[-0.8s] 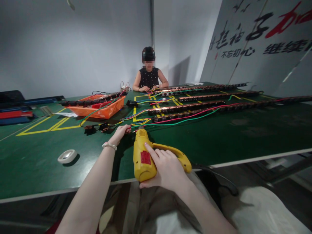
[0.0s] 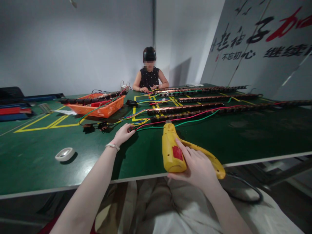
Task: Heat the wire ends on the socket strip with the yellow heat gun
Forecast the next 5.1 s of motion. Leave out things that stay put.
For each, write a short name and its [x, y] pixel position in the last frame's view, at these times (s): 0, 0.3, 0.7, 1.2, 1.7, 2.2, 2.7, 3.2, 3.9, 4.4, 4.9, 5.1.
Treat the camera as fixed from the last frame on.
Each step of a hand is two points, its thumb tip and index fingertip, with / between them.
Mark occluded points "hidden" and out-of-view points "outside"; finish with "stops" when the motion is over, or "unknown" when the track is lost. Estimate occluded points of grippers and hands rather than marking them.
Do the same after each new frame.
yellow heat gun: [173, 148] [166, 147] [161, 147] [158, 148] [149, 150] [134, 155] [142, 157] [161, 150] [164, 147] [137, 152] [137, 159] [141, 158]
left hand: [135, 131]/[135, 129] [137, 131]/[135, 131] [136, 127]/[135, 128] [134, 125]/[132, 131] stops
right hand: [169, 174]/[178, 138] [160, 171]/[172, 138] [154, 172]/[167, 139] [150, 171]/[163, 140] [140, 176]/[154, 141] [125, 190]/[139, 146] [138, 191]/[145, 147] [160, 181]/[165, 140] [157, 172]/[170, 139] [127, 183]/[141, 144] [132, 198]/[140, 149] [136, 194]/[143, 147]

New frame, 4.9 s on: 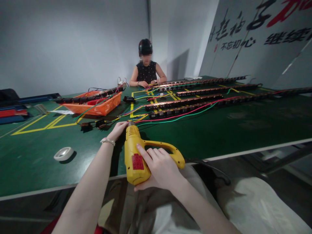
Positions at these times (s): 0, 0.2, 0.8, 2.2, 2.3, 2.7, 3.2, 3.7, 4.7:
yellow heat gun: [136, 155] [139, 153] [154, 145] [138, 149] [135, 149] [134, 149] [151, 145] [172, 138] [134, 149]
right hand: [132, 192]/[138, 145] [137, 188]/[141, 143] [154, 176]/[157, 136] [132, 182]/[142, 140] [129, 182]/[139, 140] [128, 184]/[138, 141] [147, 173]/[155, 136] [169, 161]/[177, 129] [127, 179]/[139, 141]

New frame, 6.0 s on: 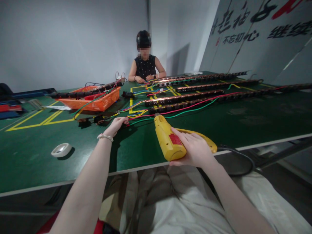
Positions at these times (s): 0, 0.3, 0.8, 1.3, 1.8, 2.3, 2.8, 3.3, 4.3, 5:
yellow heat gun: [169, 138] [171, 137] [151, 140] [135, 145] [134, 150] [152, 144] [176, 135] [164, 138] [140, 145] [167, 139]
right hand: [170, 162]/[173, 128] [171, 163]/[177, 128] [146, 167]/[157, 131] [129, 177]/[139, 136] [128, 186]/[137, 140] [149, 174]/[155, 135] [173, 159]/[181, 126] [158, 164]/[170, 130] [134, 179]/[143, 136] [166, 165]/[172, 130]

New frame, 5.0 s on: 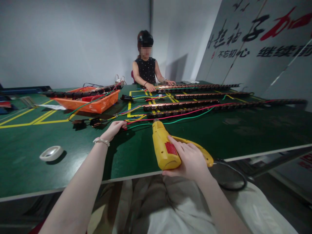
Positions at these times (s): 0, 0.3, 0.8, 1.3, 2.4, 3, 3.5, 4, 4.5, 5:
yellow heat gun: [165, 146] [175, 142] [162, 144] [129, 156] [160, 146] [175, 141] [175, 140] [158, 141] [147, 143] [144, 140]
left hand: [127, 122]/[124, 127] [127, 122]/[123, 128] [127, 123]/[124, 128] [127, 123]/[126, 128] [127, 123]/[123, 129] [128, 123]/[124, 129] [126, 125]/[126, 127] [128, 123]/[126, 121] [125, 120]/[124, 123] [122, 118]/[123, 125]
right hand: [163, 173]/[170, 137] [172, 168]/[179, 133] [156, 170]/[167, 136] [119, 195]/[134, 146] [156, 175]/[164, 137] [170, 163]/[180, 132] [170, 163]/[180, 133] [153, 166]/[164, 135] [141, 167]/[153, 134] [136, 166]/[149, 133]

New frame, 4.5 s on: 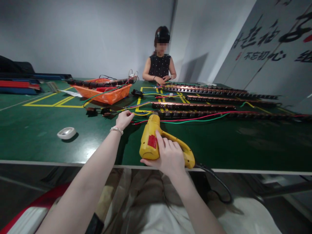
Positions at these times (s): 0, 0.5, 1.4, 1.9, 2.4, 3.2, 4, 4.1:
yellow heat gun: [152, 138] [149, 135] [149, 135] [137, 138] [126, 138] [143, 140] [156, 133] [156, 133]
right hand: [142, 159]/[158, 131] [137, 157]/[155, 129] [142, 154]/[154, 125] [129, 161]/[142, 128] [117, 163]/[131, 129] [141, 166]/[145, 129] [153, 153]/[161, 123] [153, 153]/[161, 124]

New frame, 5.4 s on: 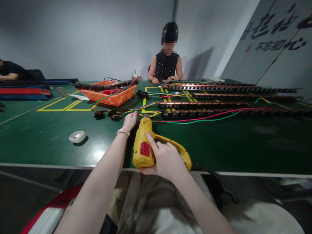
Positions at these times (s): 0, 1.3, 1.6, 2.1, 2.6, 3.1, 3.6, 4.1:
yellow heat gun: [144, 144] [169, 143] [173, 141] [166, 140] [153, 145] [143, 148] [141, 149] [154, 149]
bunch of colored socket strip wires: [142, 116] [146, 119] [147, 120] [146, 120] [141, 118] [145, 118] stops
left hand: [137, 111]/[137, 120] [139, 116]/[137, 124] [142, 119]/[137, 126] [141, 116]/[138, 122] [135, 111]/[137, 120] [136, 112]/[136, 121] [138, 112]/[135, 120] [138, 116]/[136, 123]
right hand: [138, 170]/[149, 133] [171, 169]/[171, 131] [174, 163]/[176, 130] [165, 162]/[171, 130] [150, 171]/[157, 134] [138, 177]/[145, 136] [137, 180]/[143, 137] [154, 179]/[155, 136]

